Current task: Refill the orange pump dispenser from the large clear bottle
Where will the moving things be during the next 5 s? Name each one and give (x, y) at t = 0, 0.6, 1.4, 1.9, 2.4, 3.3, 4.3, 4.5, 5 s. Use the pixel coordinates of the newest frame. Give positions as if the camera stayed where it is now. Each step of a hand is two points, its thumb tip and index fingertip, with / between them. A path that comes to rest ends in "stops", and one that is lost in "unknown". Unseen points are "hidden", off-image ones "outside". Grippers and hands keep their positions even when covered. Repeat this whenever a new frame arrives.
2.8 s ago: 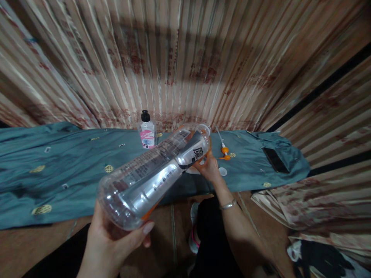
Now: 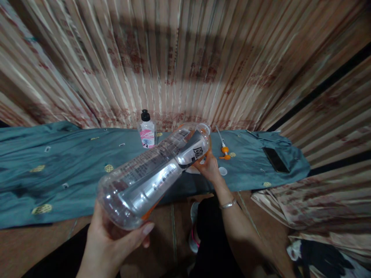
left hand: (163, 221)/(127, 188) (163, 223)/(127, 189) (162, 218)/(129, 194) (162, 220)/(126, 195) (163, 223)/(125, 199) (154, 227)/(125, 194) (153, 227)/(124, 199) (154, 228)/(125, 197) (150, 227)/(123, 197)

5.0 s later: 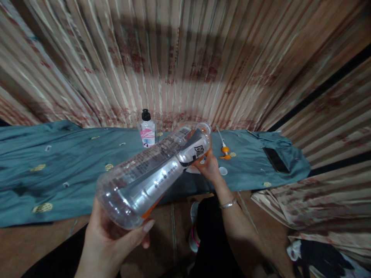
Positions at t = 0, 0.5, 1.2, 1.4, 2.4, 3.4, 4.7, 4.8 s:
left hand: (150, 225)/(124, 196) (149, 225)/(124, 199) (150, 225)/(125, 186) (151, 224)/(127, 185) (164, 219)/(128, 194) (165, 223)/(126, 185) (151, 210)/(128, 182) (152, 212)/(128, 182)

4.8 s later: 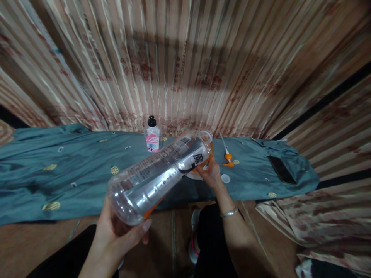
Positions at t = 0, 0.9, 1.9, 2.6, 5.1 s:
left hand: (154, 216)/(132, 186) (161, 218)/(131, 185) (163, 206)/(132, 183) (164, 216)/(131, 185) (166, 220)/(131, 188)

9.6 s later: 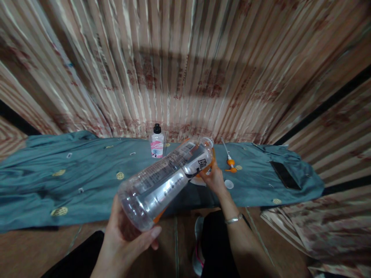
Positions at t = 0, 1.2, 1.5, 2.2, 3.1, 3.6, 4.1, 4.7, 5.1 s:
left hand: (171, 223)/(138, 190) (172, 226)/(139, 187) (171, 225)/(138, 188) (170, 223)/(138, 190) (170, 223)/(134, 186) (168, 221)/(136, 191) (170, 222)/(136, 194) (170, 222)/(135, 193) (171, 225)/(134, 197)

